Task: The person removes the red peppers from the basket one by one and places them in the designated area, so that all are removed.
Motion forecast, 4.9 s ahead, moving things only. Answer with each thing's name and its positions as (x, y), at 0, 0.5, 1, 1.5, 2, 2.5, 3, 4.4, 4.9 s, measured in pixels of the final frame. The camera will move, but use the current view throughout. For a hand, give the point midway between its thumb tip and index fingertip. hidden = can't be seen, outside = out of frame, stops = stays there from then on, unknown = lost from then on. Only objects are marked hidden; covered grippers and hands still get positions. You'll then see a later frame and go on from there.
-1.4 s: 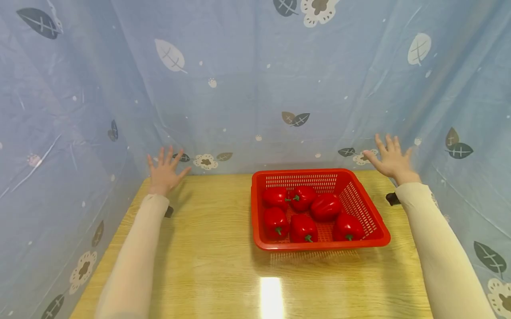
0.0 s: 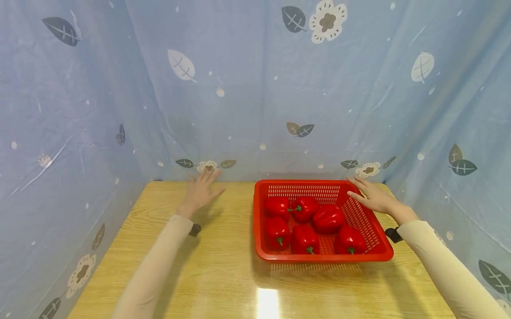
left hand: (223, 180) (231, 181) (242, 182) (250, 183) unknown

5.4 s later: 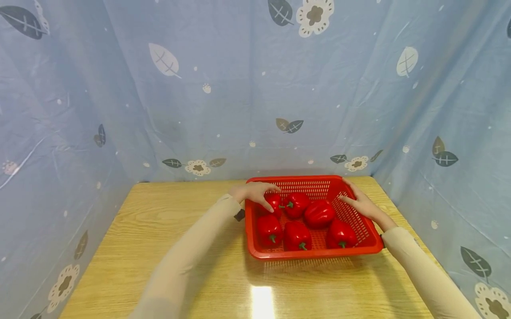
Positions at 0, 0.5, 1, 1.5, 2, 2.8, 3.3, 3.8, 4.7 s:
red bell pepper: (271, 203) (271, 203) (273, 202) (277, 200) (276, 196) (274, 192) (268, 187) (260, 185) (248, 185)
left hand: (279, 201) (277, 204) (278, 202) (279, 198) (277, 195) (271, 189) (264, 184) (257, 183) (243, 182)

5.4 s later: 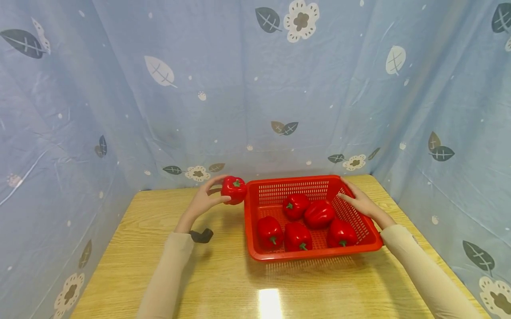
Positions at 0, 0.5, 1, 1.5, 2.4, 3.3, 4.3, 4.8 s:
red bell pepper: (233, 190) (226, 194) (219, 198) (208, 201) (191, 207) (177, 211) (167, 212) (167, 213)
left hand: (229, 187) (222, 190) (213, 194) (203, 199) (183, 206) (170, 210) (157, 212) (158, 213)

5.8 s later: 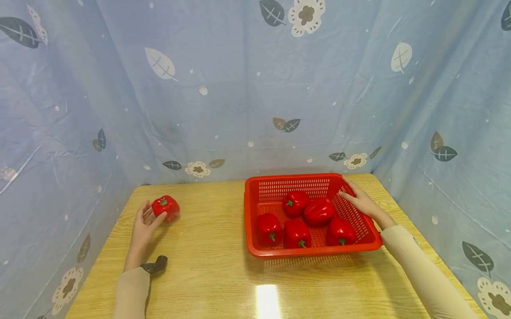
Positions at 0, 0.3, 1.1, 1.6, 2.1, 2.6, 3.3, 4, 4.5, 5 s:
left hand: (154, 208) (154, 206) (152, 200) (156, 196) (165, 197) (174, 195) (190, 192) (202, 191) (210, 190) (218, 190)

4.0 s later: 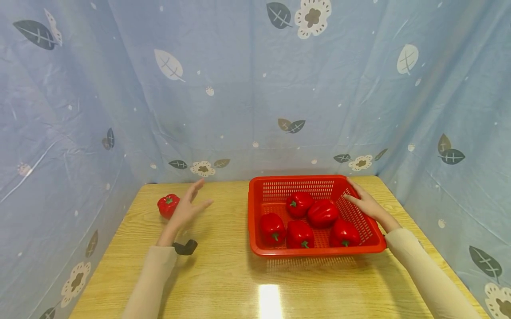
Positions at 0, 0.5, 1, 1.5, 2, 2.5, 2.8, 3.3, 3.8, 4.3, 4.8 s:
left hand: (207, 190) (215, 189) (223, 189) (229, 189) (237, 187) (243, 187) (247, 188) (253, 189) (263, 194) (270, 199) (275, 204)

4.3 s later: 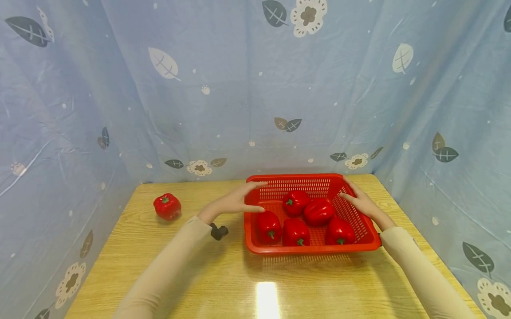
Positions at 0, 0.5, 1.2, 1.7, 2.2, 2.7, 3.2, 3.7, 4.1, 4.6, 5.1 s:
red bell pepper: (268, 227) (268, 227) (268, 227) (268, 227) (268, 227) (269, 227) (269, 228) (269, 226) (270, 222) (273, 220) (276, 213)
left hand: (267, 197) (272, 202) (277, 216) (275, 220) (273, 224) (271, 226) (271, 228) (271, 226) (272, 222) (273, 219) (274, 212)

